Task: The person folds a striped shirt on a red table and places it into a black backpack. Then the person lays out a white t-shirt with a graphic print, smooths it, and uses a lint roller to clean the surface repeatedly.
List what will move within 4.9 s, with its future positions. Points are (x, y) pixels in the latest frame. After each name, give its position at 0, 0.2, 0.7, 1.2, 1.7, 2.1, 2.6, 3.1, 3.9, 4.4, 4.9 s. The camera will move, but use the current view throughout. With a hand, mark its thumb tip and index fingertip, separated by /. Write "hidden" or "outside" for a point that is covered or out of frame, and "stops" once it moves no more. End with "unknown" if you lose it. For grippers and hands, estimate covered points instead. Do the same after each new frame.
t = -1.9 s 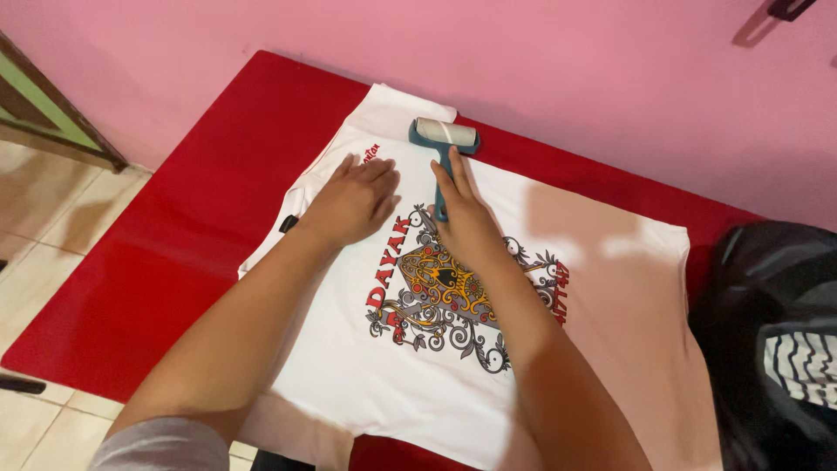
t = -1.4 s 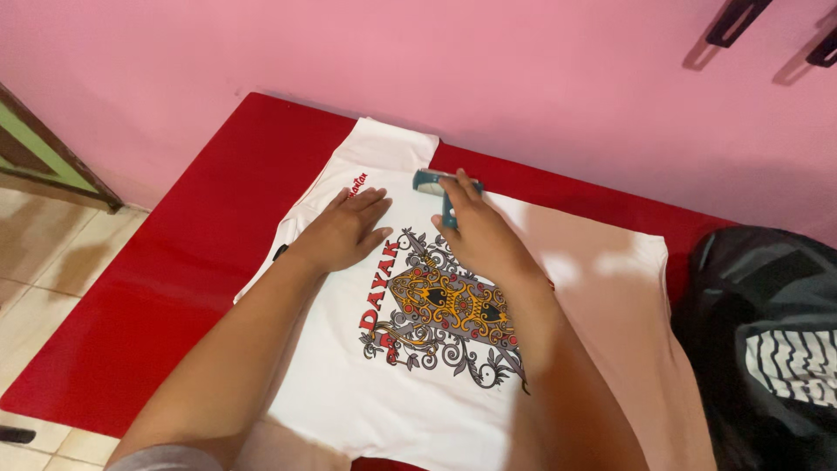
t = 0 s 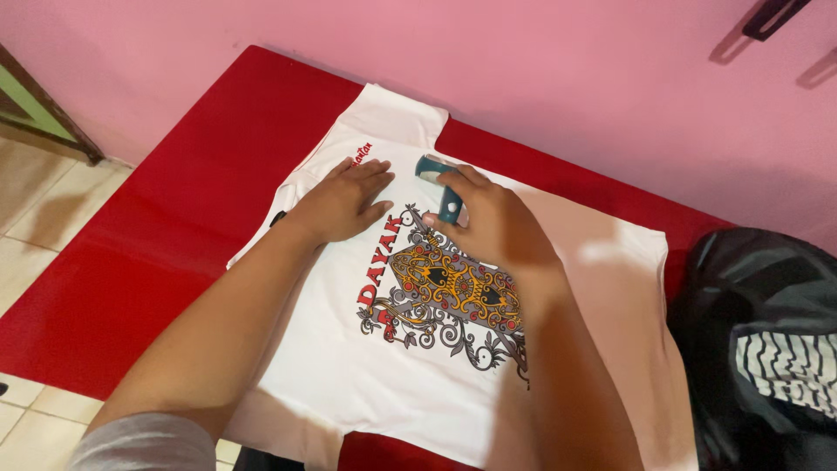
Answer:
teal lint roller: (442, 181) (433, 197) (429, 195) (429, 203) (431, 192) (424, 227) (424, 210) (421, 231) (422, 252) (418, 260) (417, 250)
right hand: (421, 224)/(430, 180) (427, 216)/(434, 189) (451, 229)/(437, 195) (450, 223)/(431, 193) (452, 227)/(435, 196) (449, 240)/(440, 223) (440, 232)/(425, 212) (439, 247)/(424, 225) (439, 255)/(426, 239) (440, 262)/(421, 247) (439, 262)/(427, 246)

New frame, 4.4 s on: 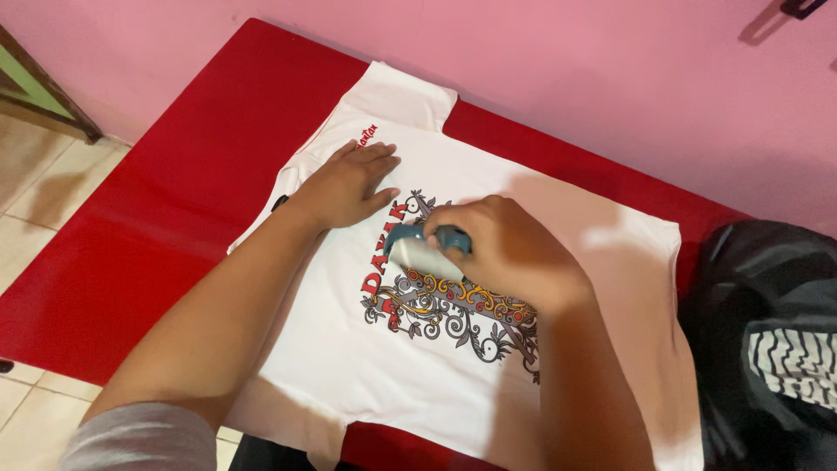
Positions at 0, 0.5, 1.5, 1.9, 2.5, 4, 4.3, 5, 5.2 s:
teal lint roller: (425, 247) (423, 237) (401, 292) (409, 286) (418, 318) (446, 391) (450, 351) (448, 345) (449, 318)
left hand: (393, 195)/(396, 162) (394, 189)/(396, 161) (401, 199)/(396, 191) (406, 209)/(402, 187) (414, 211)/(408, 178) (411, 211)/(406, 178) (412, 212)/(407, 178) (413, 211)/(403, 185) (413, 212)/(397, 198)
right hand: (447, 250)/(428, 234) (446, 250)/(434, 233) (436, 322)/(415, 301) (445, 316)/(420, 301) (467, 354)/(428, 328) (464, 379)/(453, 372) (480, 358)/(458, 346) (483, 349)/(457, 340) (486, 336)/(458, 325)

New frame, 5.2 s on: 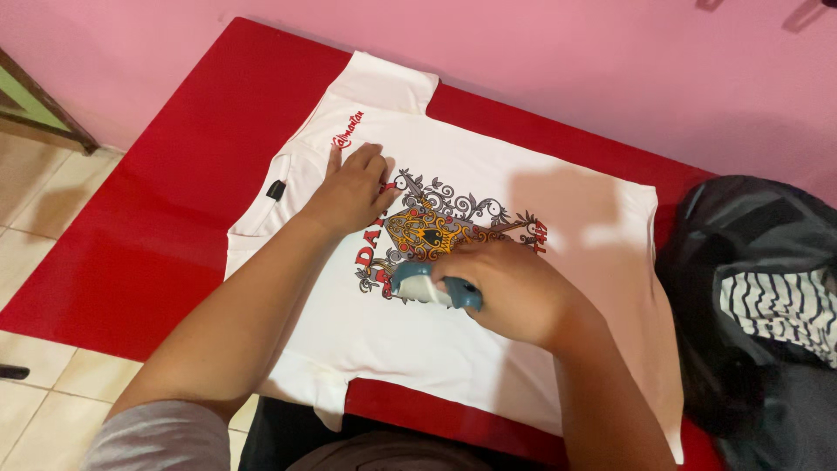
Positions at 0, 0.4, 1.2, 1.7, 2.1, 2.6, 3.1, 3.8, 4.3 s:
teal lint roller: (430, 283) (429, 280) (426, 268) (431, 288) (427, 268) (428, 272) (428, 261) (429, 250) (431, 235)
left hand: (396, 192)/(381, 180) (398, 193)/(385, 177) (394, 193)/(397, 183) (388, 185)/(408, 171) (386, 193)/(403, 172) (383, 189)/(400, 177) (380, 181)/(394, 175) (371, 195)/(382, 192) (370, 199)/(382, 193)
right hand: (465, 296)/(438, 288) (464, 295)/(439, 283) (464, 285)/(444, 274) (458, 295)/(436, 282) (464, 281)/(441, 270) (465, 283)/(443, 273) (464, 277)/(443, 265) (468, 272)/(442, 256) (464, 262)/(441, 243)

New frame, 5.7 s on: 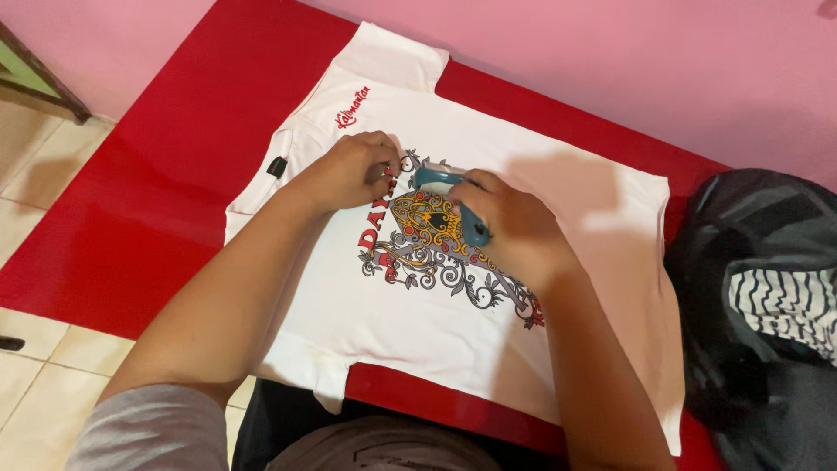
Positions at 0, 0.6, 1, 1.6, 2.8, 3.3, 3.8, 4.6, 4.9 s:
teal lint roller: (452, 190) (460, 163) (461, 162) (467, 142) (490, 111) (486, 118) (481, 128) (477, 146) (475, 150)
left hand: (383, 188)/(391, 176) (399, 177)/(402, 165) (394, 166)/(401, 163) (391, 168)/(400, 154) (390, 165)/(402, 153) (389, 167)/(402, 153) (396, 175)/(401, 152) (386, 177)/(400, 154) (380, 172)/(400, 154)
right hand: (480, 231)/(458, 202) (474, 224)/(450, 182) (462, 207)/(443, 177) (461, 189)/(462, 168) (473, 171)/(483, 141) (468, 184)/(473, 152) (458, 188)/(466, 151) (463, 196)/(479, 151) (458, 194)/(479, 150)

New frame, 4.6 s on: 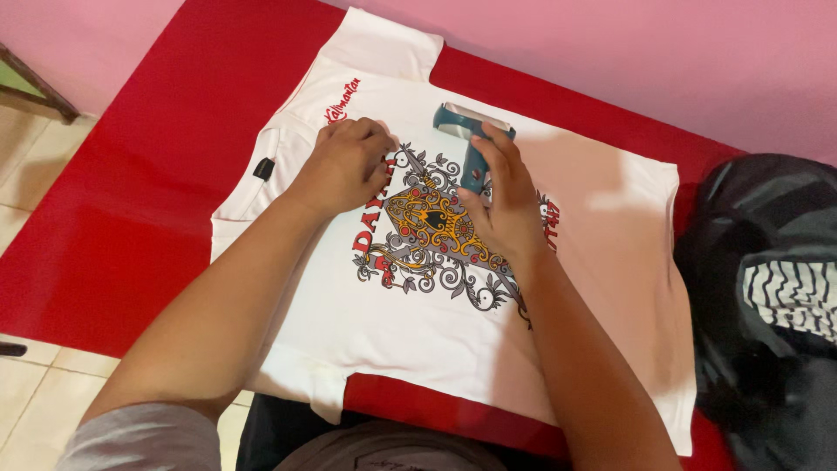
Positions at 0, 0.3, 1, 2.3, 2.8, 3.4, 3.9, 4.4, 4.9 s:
teal lint roller: (475, 136) (473, 140) (467, 154) (455, 221) (448, 244) (451, 251) (451, 281) (446, 327) (447, 375)
left hand: (379, 170)/(393, 146) (373, 166)/(393, 146) (371, 165)/(393, 146) (381, 169)/(397, 159) (394, 177)/(408, 164) stops
right hand: (460, 189)/(477, 141) (455, 189)/(477, 141) (462, 189)/(480, 144) (444, 308)/(448, 247) (426, 338)/(434, 272) (426, 351)/(440, 278) (454, 315)/(444, 300) (436, 345)/(438, 325) (451, 366)/(453, 341)

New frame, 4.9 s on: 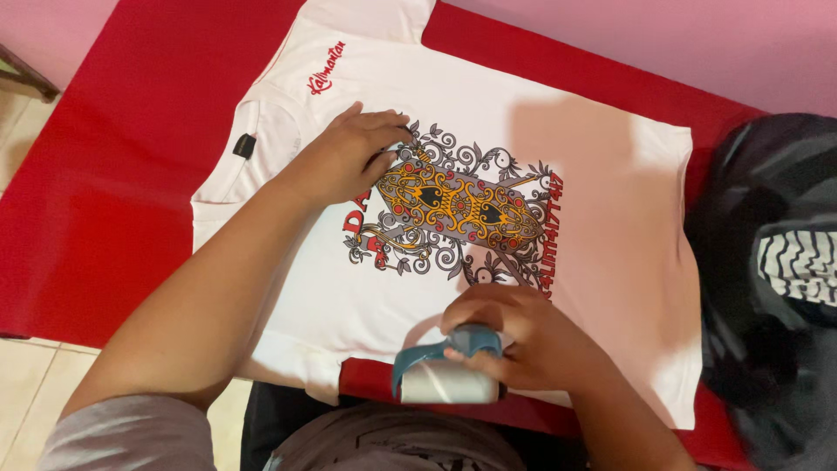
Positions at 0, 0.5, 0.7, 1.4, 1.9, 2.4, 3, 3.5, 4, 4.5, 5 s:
teal lint roller: (449, 366) (456, 311) (462, 291) (464, 281) (465, 285) (468, 270) (469, 262) (467, 258) (473, 218) (472, 223) (473, 212)
left hand: (392, 156)/(409, 141) (392, 157)/(408, 142) (381, 154)/(407, 140) (384, 160)/(408, 143) (378, 160)/(409, 143) (381, 161)/(407, 143) (372, 156)/(407, 143) (367, 134)/(394, 117) (369, 152)/(397, 108) (376, 151)/(397, 124) (378, 148)/(395, 128)
right hand: (452, 357)/(454, 332) (463, 311)/(467, 279) (464, 304)/(467, 274) (461, 294)/(466, 269) (461, 293)/(464, 264) (461, 290)/(468, 265) (463, 286)/(468, 257) (460, 303)/(473, 253) (467, 294)/(471, 276) (452, 323)/(466, 281) (455, 302)/(466, 265)

